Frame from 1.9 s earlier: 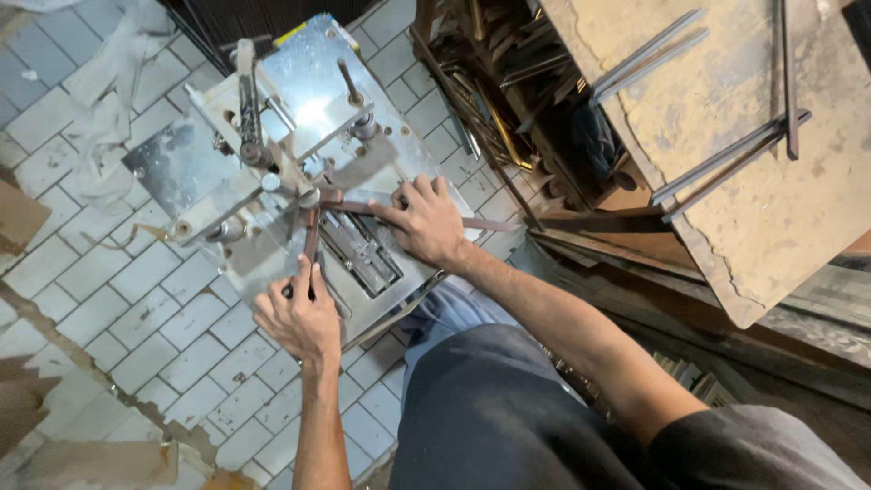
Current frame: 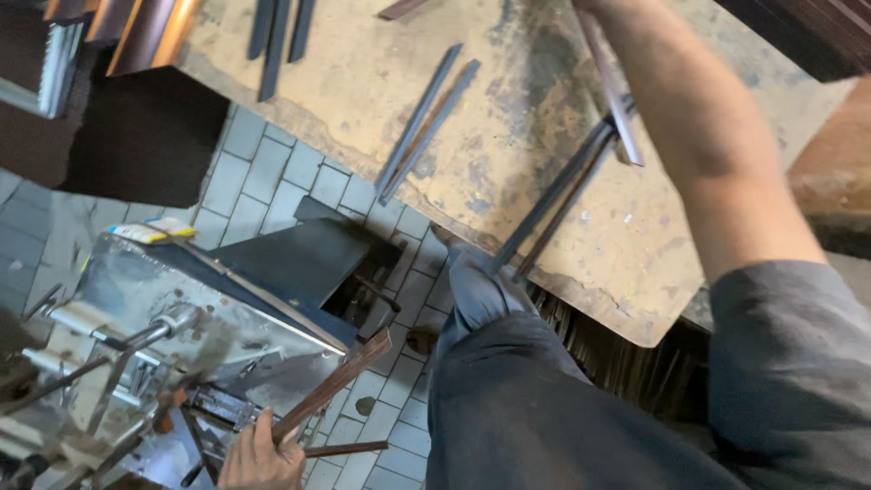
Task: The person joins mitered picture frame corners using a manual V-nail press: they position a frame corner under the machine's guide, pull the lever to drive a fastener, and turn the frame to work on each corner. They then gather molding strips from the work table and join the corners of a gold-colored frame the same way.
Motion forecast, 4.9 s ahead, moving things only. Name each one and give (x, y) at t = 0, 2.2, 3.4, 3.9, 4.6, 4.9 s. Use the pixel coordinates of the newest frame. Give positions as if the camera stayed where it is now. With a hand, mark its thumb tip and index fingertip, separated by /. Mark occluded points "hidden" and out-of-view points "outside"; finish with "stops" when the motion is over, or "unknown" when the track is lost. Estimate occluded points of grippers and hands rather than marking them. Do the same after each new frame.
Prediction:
brown picture frame: (313, 408) (282, 420) (293, 425) (315, 432) (301, 418) (282, 426)
brown L-shaped frame half: (599, 61) (307, 458) (342, 472) hidden hidden hidden
left hand: (276, 428)/(261, 414) (226, 405)/(208, 406) (381, 481)/(388, 469) (203, 468)/(203, 453) (244, 409)/(221, 411) (228, 412)/(208, 412)
right hand: (433, 60)/(409, 26) (272, 336)/(250, 337) (271, 372)/(209, 381) (392, 412)/(395, 404) (292, 336)/(269, 335) (281, 343)/(257, 344)

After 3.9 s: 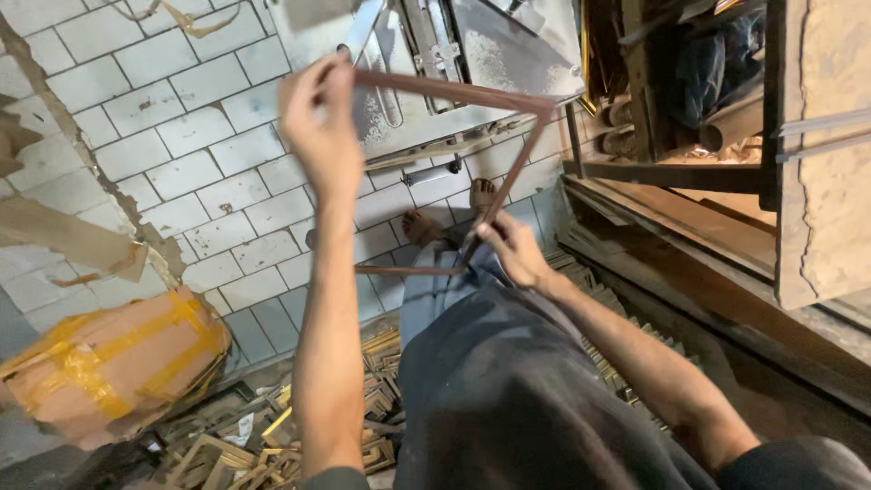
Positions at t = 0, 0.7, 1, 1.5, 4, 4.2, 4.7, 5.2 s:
brown picture frame: (429, 170) (435, 143) (420, 131) (421, 129) hidden hidden hidden hidden
short dark molding strip: hidden hidden hidden hidden outside (797, 4) (552, 30) (365, 52)
long dark molding strip: (827, 147) (827, 147) (827, 147) (827, 147) (827, 147) (802, 163) (797, 100) (513, 61)
left hand: (342, 84)/(343, 75) (394, 83)/(376, 60) (381, 69)/(370, 46) (383, 54)/(371, 34) (785, 43)/(806, 3) (766, 17)/outside (520, 74)/(517, 39) (372, 91)/(368, 65)
right hand: (482, 223)/(478, 223) (507, 60)/(499, 34) (500, 53)/(487, 28) (491, 47)/(484, 30) unknown

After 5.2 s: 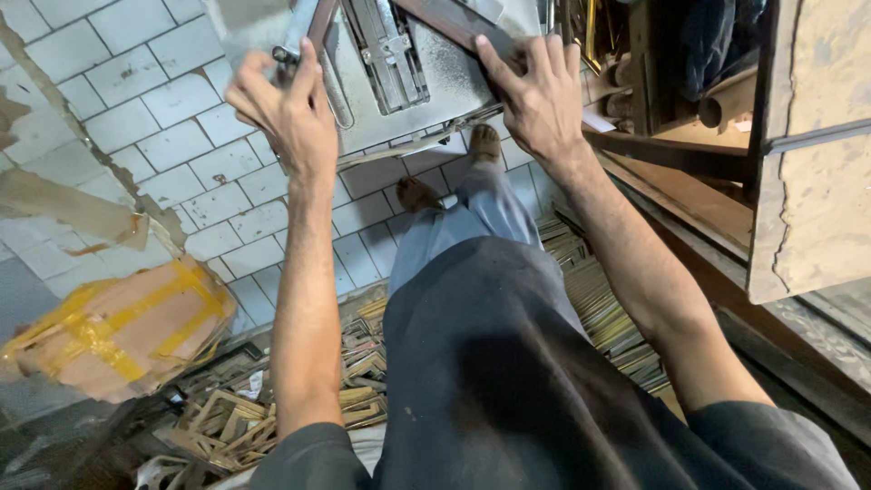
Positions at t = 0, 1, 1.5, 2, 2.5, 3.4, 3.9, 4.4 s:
short dark molding strip: (316, 34) (338, 13) (341, 7) (355, 78) hidden hidden hidden hidden
long dark molding strip: (483, 38) (485, 26) (483, 21) (499, 89) hidden hidden hidden hidden
short dark molding strip: outside outside outside outside outside (324, 45) (337, 25) (342, 9)
long dark molding strip: (821, 137) (821, 137) (821, 137) (821, 137) (821, 137) (540, 84) (513, 32) (515, 29)
left hand: (330, 75)/(321, 48) (338, 46)/(326, 21) (342, 50)/(329, 27) (360, 110)/(349, 102) (693, 76)/(715, 56) (323, 108)/(323, 74) (339, 39)/(324, 11) (344, 29)/(326, 5)
right hand: (511, 80)/(482, 33) (455, 19)/outside (461, 20)/outside (540, 111)/(528, 73) unknown

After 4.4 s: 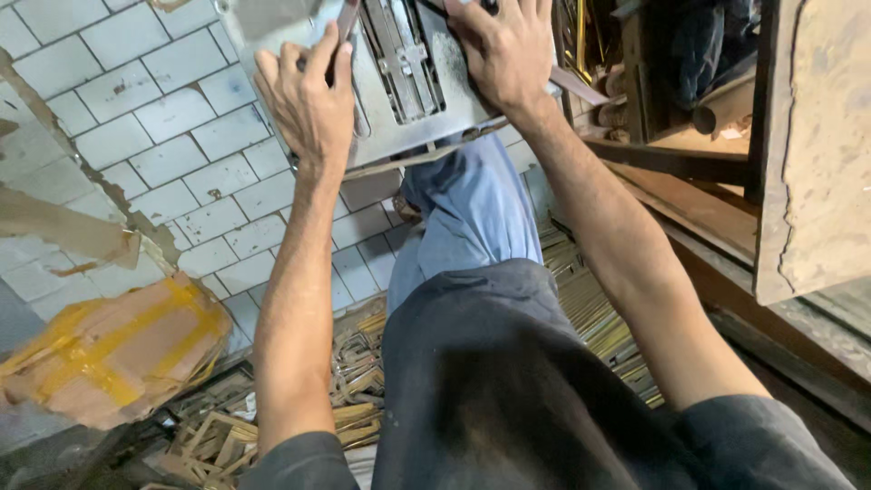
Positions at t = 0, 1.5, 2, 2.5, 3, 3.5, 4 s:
brown picture frame: hidden (432, 199) (436, 151) (311, 164) (402, 126) (387, 118) (383, 116)
left hand: (349, 49)/(332, 28) (398, 185)/(405, 164) (400, 142)/(401, 120) (304, 195)/(288, 163) (296, 163)/(292, 117) (323, 98)/(322, 50) (340, 36)/outside
right hand: (458, 29)/(456, 5) (513, 178)/(513, 152) unknown

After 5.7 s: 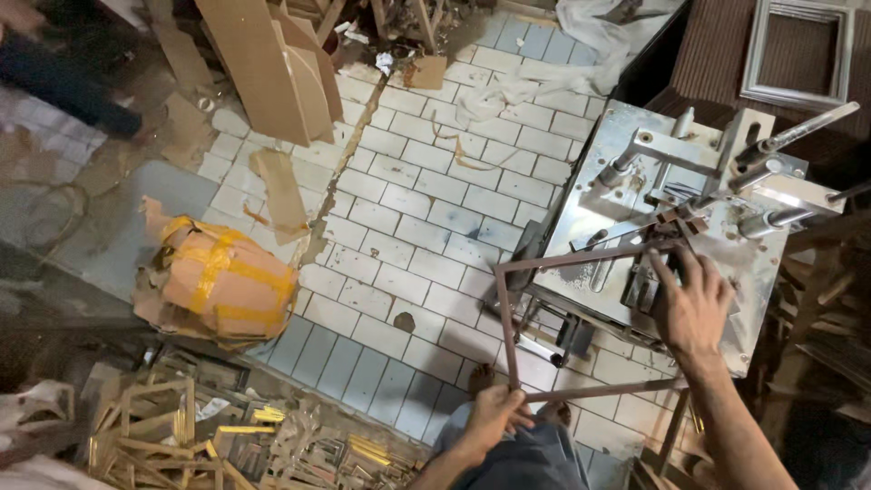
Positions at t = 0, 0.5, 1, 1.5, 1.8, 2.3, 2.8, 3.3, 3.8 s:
brown picture frame: (599, 320) (591, 340) (584, 356) (608, 344) (597, 324) (599, 321) (611, 325) (590, 327) (564, 316)
left hand: (521, 389)/(526, 397) (504, 289)/(508, 283) (662, 284)/(657, 277) (601, 289)/(599, 271) (608, 268)/(608, 253) (617, 265)/(613, 250) (618, 258)/(618, 240) (606, 266)/(607, 255) (507, 276)/(487, 254)
right hand: (671, 290)/(654, 249) (654, 372)/(668, 366) (603, 440)/(617, 460) (692, 335)/(700, 316) (689, 314)/(697, 300) (696, 310)/(696, 299) (671, 296)/(670, 284) (683, 306)/(684, 287) (663, 340)/(667, 299)

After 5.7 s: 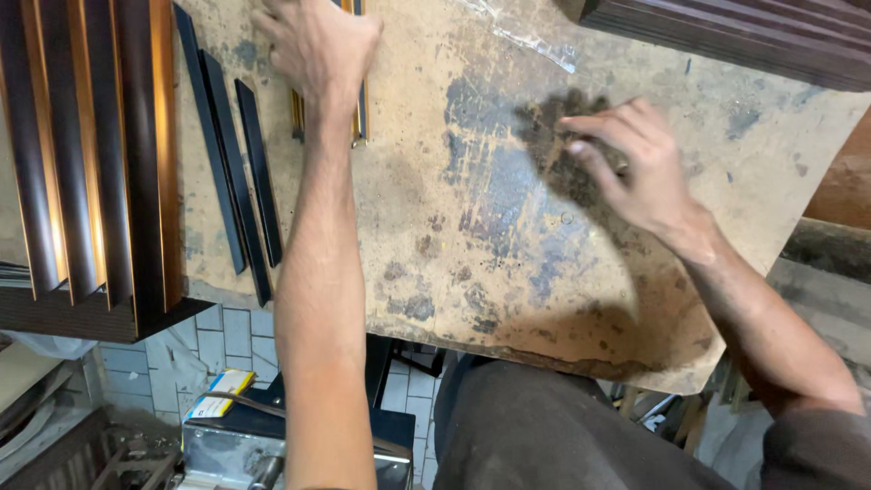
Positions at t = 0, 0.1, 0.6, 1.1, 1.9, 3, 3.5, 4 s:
bundle of gold and black molding strips: (329, 54) (353, 73) (436, 140) (454, 174) (462, 211) (480, 233) (482, 226) (534, 224)
left hand: (378, 16)/outside (392, 57)/(295, 2) (413, 145)/(387, 161) (463, 155)/(448, 143) (512, 271)/(393, 224) (532, 231)/(543, 205) (494, 276)/(491, 257) (498, 221)/(471, 211)
right hand: (573, 147)/(570, 127) (527, 158)/(524, 127) (436, 166)/(460, 81) (443, 187)/(441, 119) (470, 264)/(442, 212) (536, 203)/(464, 205) (538, 209)/(470, 186) (566, 187)/(559, 172)

